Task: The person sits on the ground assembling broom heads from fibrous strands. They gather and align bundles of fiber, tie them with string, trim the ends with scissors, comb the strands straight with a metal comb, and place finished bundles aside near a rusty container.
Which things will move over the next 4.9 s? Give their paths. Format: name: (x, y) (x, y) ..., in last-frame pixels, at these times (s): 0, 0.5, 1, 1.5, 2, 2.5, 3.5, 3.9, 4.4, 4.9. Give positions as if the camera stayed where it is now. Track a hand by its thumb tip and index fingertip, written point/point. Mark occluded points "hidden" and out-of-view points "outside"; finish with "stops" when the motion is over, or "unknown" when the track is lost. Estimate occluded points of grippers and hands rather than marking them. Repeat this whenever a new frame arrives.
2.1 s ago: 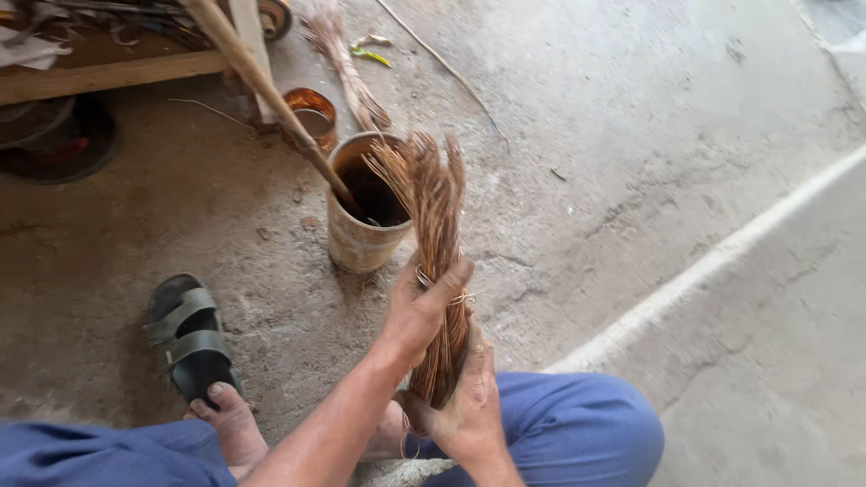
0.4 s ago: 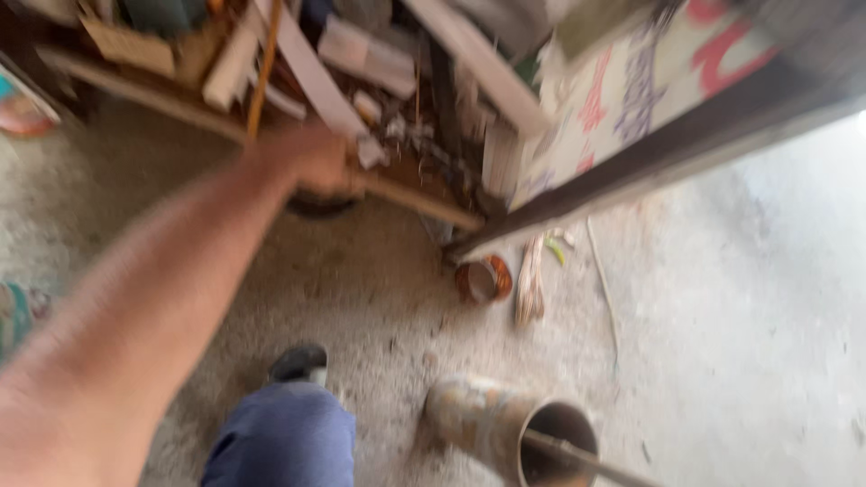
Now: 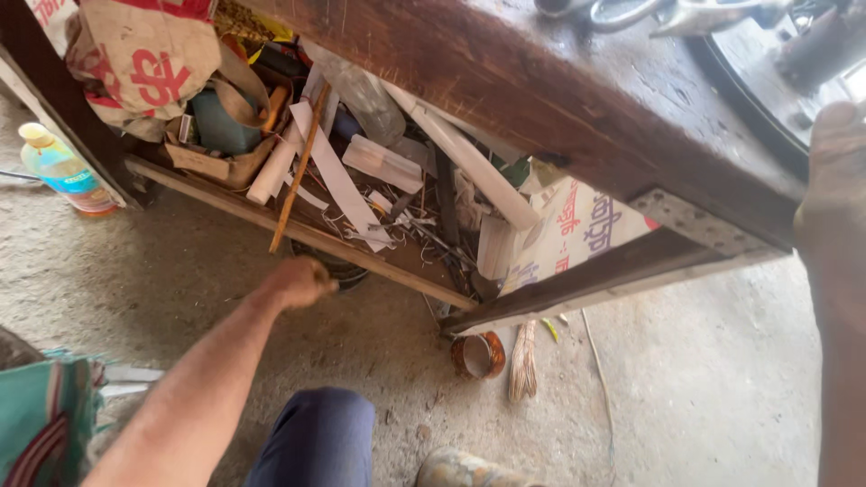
large metal scissors: (690, 14) (690, 14) (690, 14) (690, 14) hidden hidden outside outside outside outside
flat toothed metal comb: hidden hidden hidden (310, 137) (337, 191) (380, 222) outside hidden hidden hidden
tall rusty metal cylinder: (467, 472) (467, 472) (467, 472) (467, 472) (467, 472) (467, 472) (467, 472) outside outside (464, 465)
left hand: (338, 281)/(331, 283) (317, 199)/(305, 157) (313, 180)/(311, 172) (316, 137)/(301, 121) (339, 174)/(332, 171) (412, 235)/(416, 204) outside outside outside/(502, 444) (464, 456)/(504, 419)

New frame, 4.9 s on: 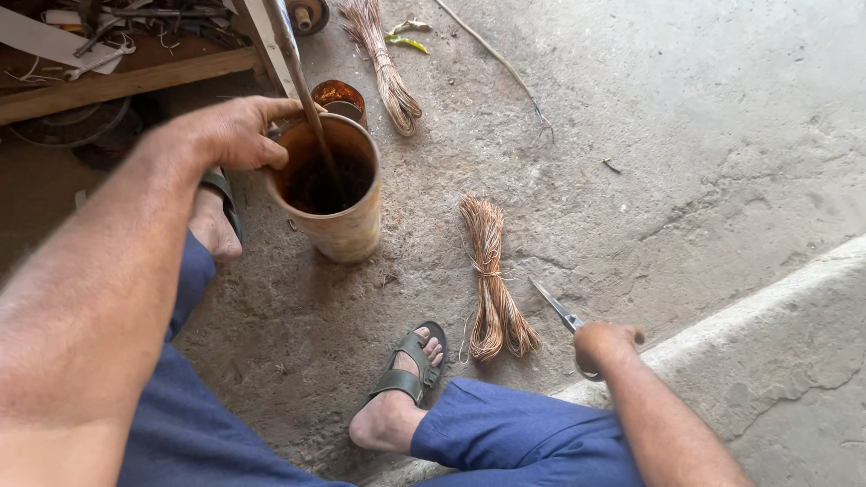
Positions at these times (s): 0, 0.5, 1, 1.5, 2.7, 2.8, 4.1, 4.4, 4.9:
tied copper wire bundle with forked loop end: (489, 277) (489, 277) (489, 277) (489, 269) (475, 309) stops
tied copper wire bundle with frayed end: (383, 68) (383, 68) (383, 68) (383, 68) (408, 111) (406, 109) (388, 211) (370, 256) (348, 283)
large metal scissors: (571, 322) (573, 328) (555, 284) (548, 249) (546, 304) (546, 305) (542, 281) (501, 265) (499, 309)
flat toothed metal comb: hidden (109, 121) (353, 273) (318, 279) stops
tall rusty metal cylinder: (329, 189) (301, 197) (292, 190) stops
left hand: (280, 166)/(307, 109) (260, 186)/(249, 164) (422, 280)/(424, 274) (503, 291)/(481, 279) (426, 130)/(411, 120) (425, 130)/(411, 122) (363, 285)/(346, 280) (325, 329)/(315, 315) (344, 300)/(328, 269)
right hand: (599, 357)/(594, 349) (596, 358)/(593, 357) (566, 327)/(563, 326) (539, 286)/(524, 300) (530, 325)/(555, 347) (531, 326)/(557, 348) (519, 301)/(542, 315) (490, 299)/(508, 295) (485, 349)/(495, 335)

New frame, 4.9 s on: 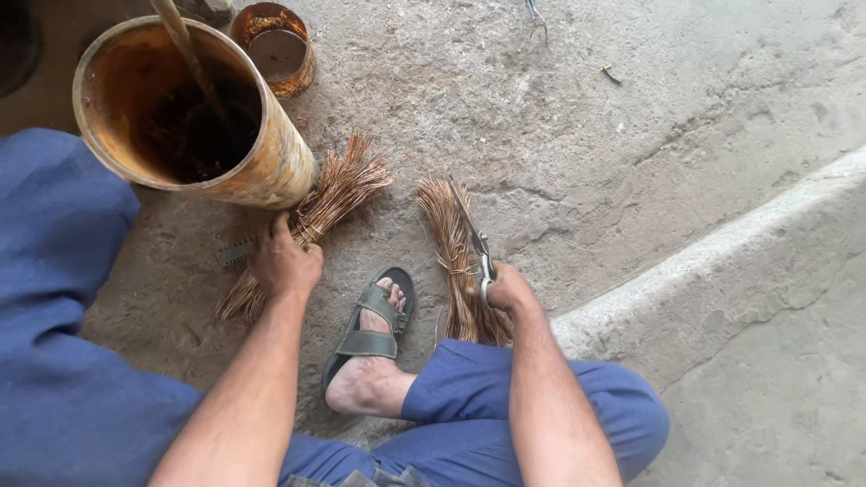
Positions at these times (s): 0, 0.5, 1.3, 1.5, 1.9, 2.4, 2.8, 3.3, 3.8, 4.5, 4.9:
tied copper wire bundle with frayed end: (306, 229) (305, 249) (363, 201) (381, 201) (369, 220) (369, 196) (372, 202) stops
large metal scissors: (480, 245) (534, 234) (415, 262) (419, 261) (429, 255) (431, 256) (415, 255) (411, 255) (442, 252) (422, 268) (419, 268)
left hand: (304, 246)/(281, 210) (315, 269)/(290, 232) (375, 228)/(380, 220) (387, 224)/(391, 219) (383, 225)/(391, 218) (397, 224)/(399, 214) (395, 221)/(386, 214) (391, 220)/(380, 217) (378, 214)/(380, 211) (389, 219)/(378, 214) (385, 217)/(371, 216)
right hand: (465, 288)/(475, 271) (505, 271)/(511, 290) (399, 308)/(439, 300) (397, 304)/(435, 309) (427, 293)/(451, 286) (420, 291)/(451, 298) (403, 290)/(439, 297) (402, 290)/(436, 297) (426, 289)/(455, 303) (415, 306)/(445, 315) (412, 305)/(442, 316)

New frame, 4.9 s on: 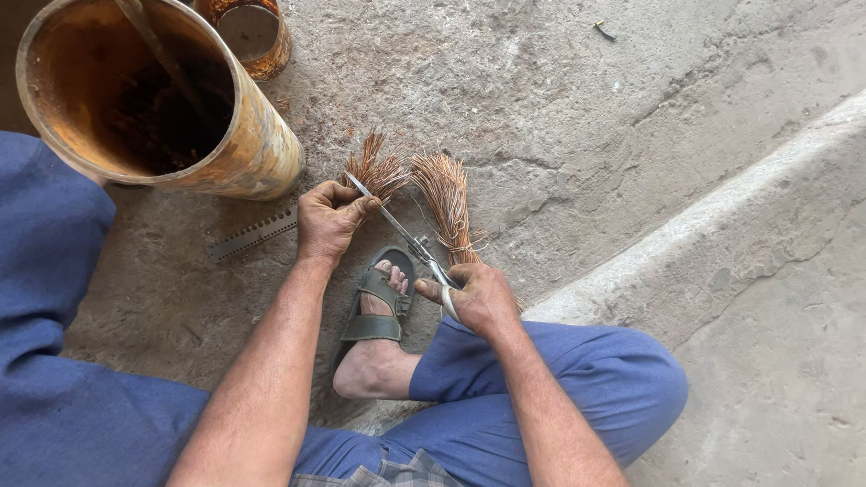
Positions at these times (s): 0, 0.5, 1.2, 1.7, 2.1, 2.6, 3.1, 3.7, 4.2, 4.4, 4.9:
tied copper wire bundle with frayed end: (365, 187) (348, 220) (346, 221) (347, 223) (347, 215) (340, 221) stops
large metal scissors: (418, 249) (443, 228) (423, 245) (420, 250) (428, 228) (418, 230) (408, 236) (409, 237) (416, 224) (458, 197) (481, 190)
left hand: (379, 198)/(364, 198) (348, 184)/(351, 182) (343, 182)/(345, 179) (362, 194)/(345, 186) (358, 183)/(338, 191) (337, 180)/(342, 178) (330, 187)/(339, 187) (357, 191)/(348, 185) (359, 182)/(342, 188) (351, 180)/(344, 174) (337, 180)/(333, 175)
right hand: (415, 287)/(445, 296) (425, 267)/(454, 283) (416, 293)/(456, 295) (416, 293)/(453, 300) (418, 270)/(447, 285) (408, 276)/(444, 285) (402, 289)/(439, 281) (407, 282)/(440, 289) (411, 263)/(438, 278) (438, 234)/(457, 262) (463, 222)/(475, 256)

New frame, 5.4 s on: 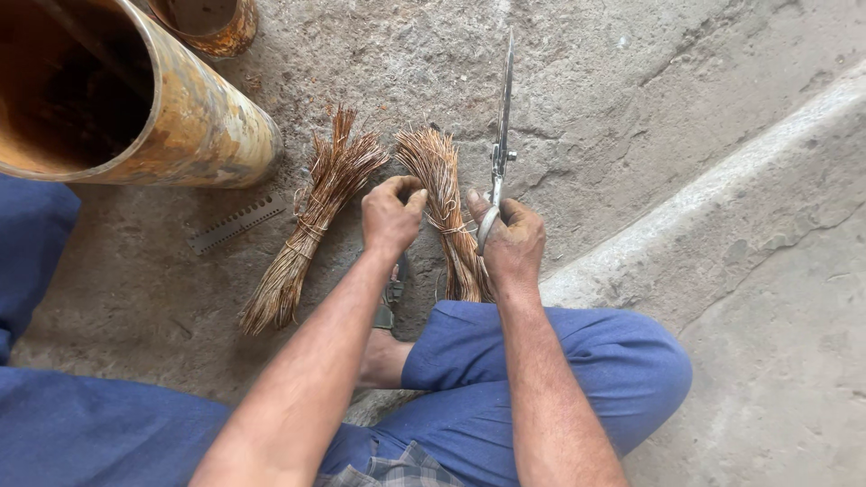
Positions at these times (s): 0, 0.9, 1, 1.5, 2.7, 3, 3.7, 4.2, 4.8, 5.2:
large metal scissors: (499, 158) (516, 229) (508, 237) (492, 255) (470, 255) (463, 249) (462, 242) (463, 258) (462, 259) (520, 214)
left hand: (423, 193)/(415, 181) (434, 182)/(436, 176) (436, 186)/(437, 182) (442, 194)/(448, 190) (441, 206)/(425, 205) (436, 200)/(422, 202) (430, 188)/(414, 186) (417, 196)/(405, 184) (420, 195)/(395, 206) (405, 186)/(402, 179)
right hand: (474, 193)/(476, 218) (506, 274)/(545, 276) (505, 284)/(545, 287) (492, 293)/(519, 291) (470, 285)/(504, 285) (471, 279)/(501, 278) (463, 266)/(493, 262) (467, 281)/(491, 271) (471, 274)/(495, 274) (499, 231)/(527, 248)

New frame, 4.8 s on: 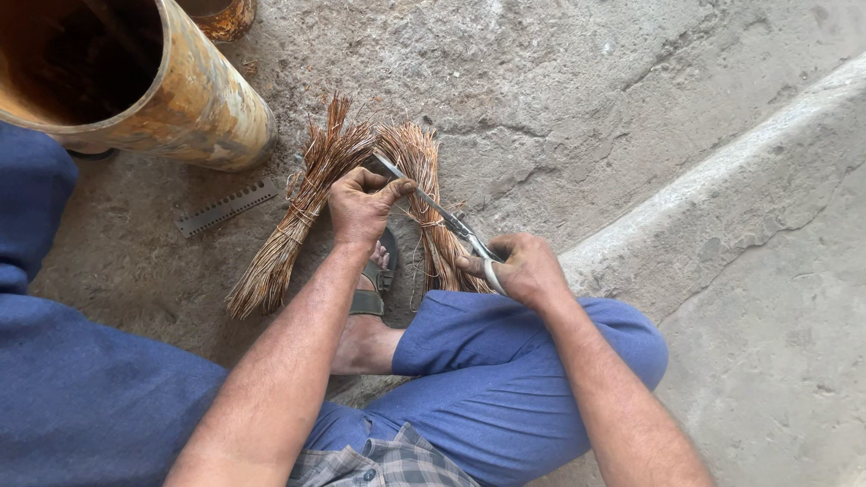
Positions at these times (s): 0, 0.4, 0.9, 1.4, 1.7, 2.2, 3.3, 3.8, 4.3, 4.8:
large metal scissors: (457, 227) (512, 191) (465, 223) (491, 206) (464, 229) (464, 236) (547, 220) stops
left hand: (412, 182)/(388, 193) (398, 173)/(396, 167) (374, 165)/(381, 160) (395, 176)/(396, 172) (381, 168)/(388, 168) (406, 192)/(389, 183) (436, 222)/(437, 223) (443, 238)/(441, 232) (400, 198)/(404, 194) (398, 194)/(399, 190)
right hand: (461, 260)/(483, 262) (489, 219)/(514, 239) (453, 258)/(484, 257) (469, 241)/(489, 248) (452, 267)/(485, 263) (460, 269)/(481, 270) (455, 232)/(444, 213) (459, 243)/(462, 227) (511, 196)/(524, 206) (406, 211)/(414, 197)

